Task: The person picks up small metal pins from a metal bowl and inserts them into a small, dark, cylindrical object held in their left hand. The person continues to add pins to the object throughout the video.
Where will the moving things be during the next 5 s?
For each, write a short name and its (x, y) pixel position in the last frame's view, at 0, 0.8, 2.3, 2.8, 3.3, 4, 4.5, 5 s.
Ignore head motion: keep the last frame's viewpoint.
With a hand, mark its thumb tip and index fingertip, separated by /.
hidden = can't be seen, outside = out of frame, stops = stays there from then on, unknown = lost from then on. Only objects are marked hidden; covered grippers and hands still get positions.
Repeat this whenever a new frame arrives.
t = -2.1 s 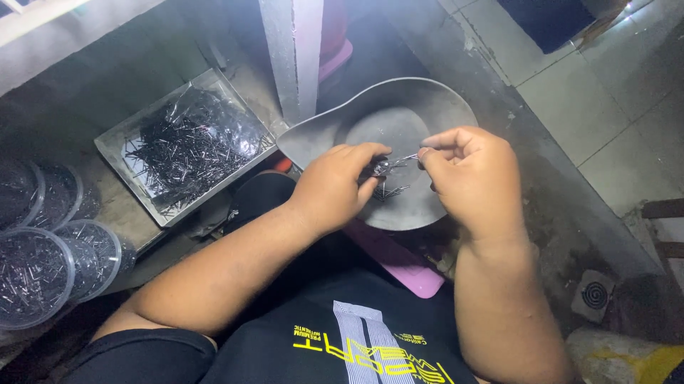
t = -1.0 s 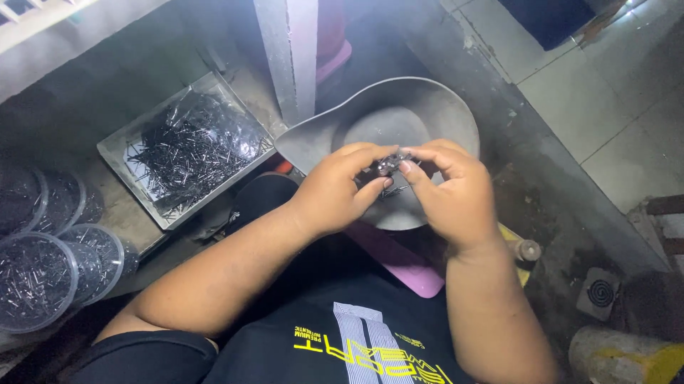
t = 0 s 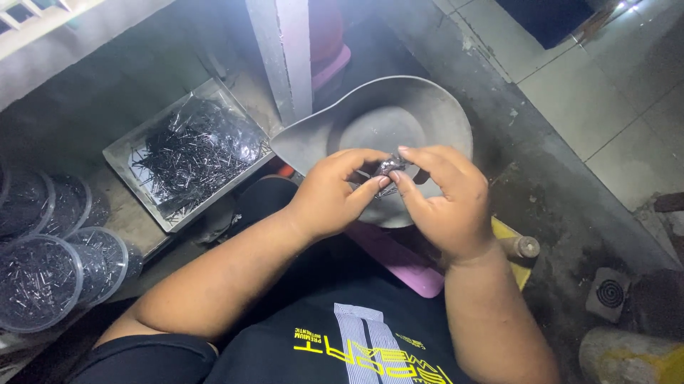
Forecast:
bundle of metal pins: (389, 167) (386, 160) (389, 156) (381, 155) (378, 160) (371, 173) (363, 185) (363, 190)
left hand: (384, 179)/(390, 159) (379, 177)/(382, 148) (383, 173)/(386, 143) (382, 170)/(381, 144) (383, 174)/(377, 146) (366, 180)/(369, 168) (367, 205)/(361, 184) (361, 205)/(365, 183)
right hand: (396, 169)/(398, 152) (384, 186)/(391, 163) (388, 187)/(389, 163) (383, 186)/(386, 157) (380, 191)/(389, 165) (375, 201)/(396, 195) (374, 213)/(388, 186) (366, 210)/(375, 188)

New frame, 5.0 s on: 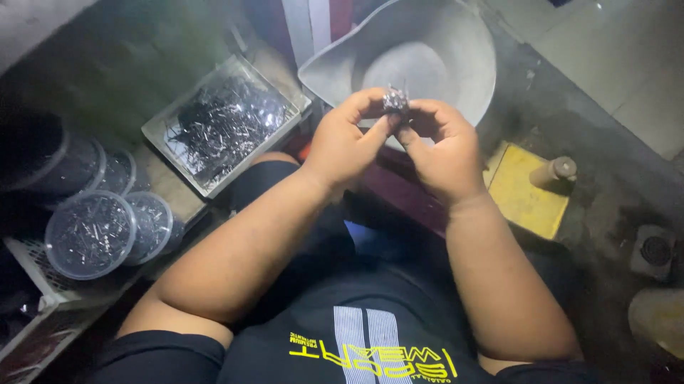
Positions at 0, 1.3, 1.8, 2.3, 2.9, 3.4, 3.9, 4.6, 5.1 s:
bundle of metal pins: (395, 105) (404, 87) (403, 92) (404, 95) (399, 93) stops
left hand: (395, 118)/(397, 97) (395, 100)/(400, 77) (395, 106)/(399, 84) (395, 106)/(401, 91) (391, 99)/(395, 88) (389, 91)/(388, 82) (397, 95)/(390, 85) (389, 81)/(392, 81) (393, 88)/(395, 75)
right hand: (400, 128)/(408, 102) (405, 95)/(411, 84) (405, 97)/(412, 89) (411, 100)/(416, 90) (402, 106)/(406, 93) (405, 101)/(410, 91) (401, 106)/(402, 95) (396, 103)/(405, 95) (401, 104)/(410, 95)

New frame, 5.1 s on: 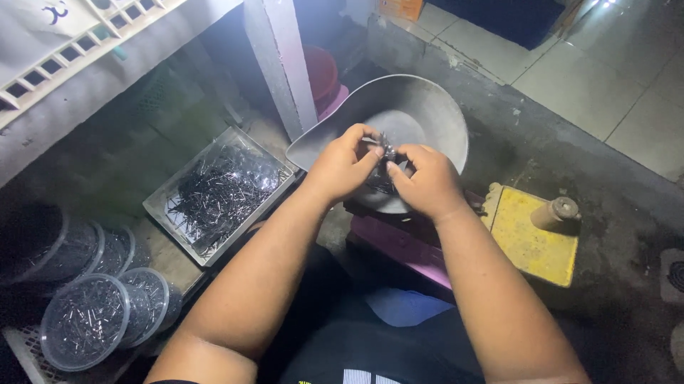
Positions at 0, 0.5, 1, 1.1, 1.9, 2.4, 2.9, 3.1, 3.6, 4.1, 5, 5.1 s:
left hand: (378, 151)/(379, 138) (382, 161)/(378, 147) (384, 161)/(386, 149) (383, 159)/(385, 150) (385, 160)/(379, 151) (381, 156)/(382, 149) (380, 155)/(381, 153) (382, 156)/(384, 147) (383, 158)/(381, 148) (384, 161)/(385, 145) (385, 156)/(384, 144) (383, 158)/(379, 147)

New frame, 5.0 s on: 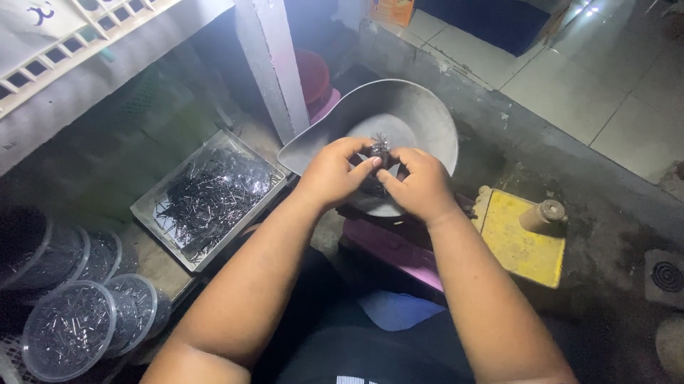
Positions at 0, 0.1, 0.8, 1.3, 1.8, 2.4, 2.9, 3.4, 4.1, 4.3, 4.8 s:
bundle of metal pins: (381, 151) (380, 153) (375, 159) (374, 159) (379, 162) (380, 161) (381, 158) (378, 154) (378, 158) (363, 150) (348, 143)
left hand: (376, 160)/(375, 148) (375, 162)/(370, 151) (375, 168)/(374, 150) (373, 162)/(369, 153) (374, 160)/(374, 150) (374, 164)/(370, 144) (375, 164)/(372, 150) (370, 160)/(371, 150) (378, 176)/(380, 146) (368, 168)/(367, 138) (344, 161)/(352, 133)
right hand: (380, 170)/(388, 160) (380, 173)/(389, 153) (386, 182)/(380, 161) (383, 180)/(380, 159) (381, 178)/(379, 160) (379, 173)/(380, 162) (377, 170)/(387, 155) (382, 162)/(382, 156) (375, 168)/(380, 156) (392, 160)/(391, 146) (404, 161)/(396, 152)

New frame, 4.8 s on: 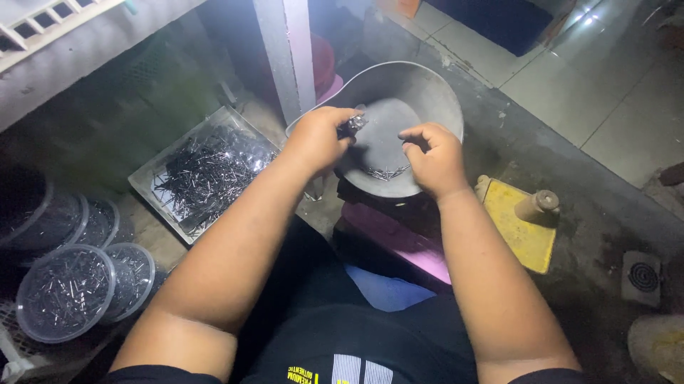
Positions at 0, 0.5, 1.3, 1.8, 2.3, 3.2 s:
bundle of metal pins: (354, 124) (357, 129) (362, 136) (363, 138) (367, 141) (370, 141)
few loose metal pins: (393, 173) (378, 173) (381, 170) (396, 132) (388, 139) hidden
left hand: (349, 141)/(358, 113) (355, 145)/(357, 119) (360, 151)/(359, 127) (357, 153)/(361, 126) (357, 160)/(363, 137) (366, 159)/(365, 140)
right hand: (408, 145)/(400, 135) (384, 179)/(388, 171) (380, 169)/(387, 170) (405, 133)/(405, 133) (394, 141)/(397, 140) (383, 149)/(385, 130)

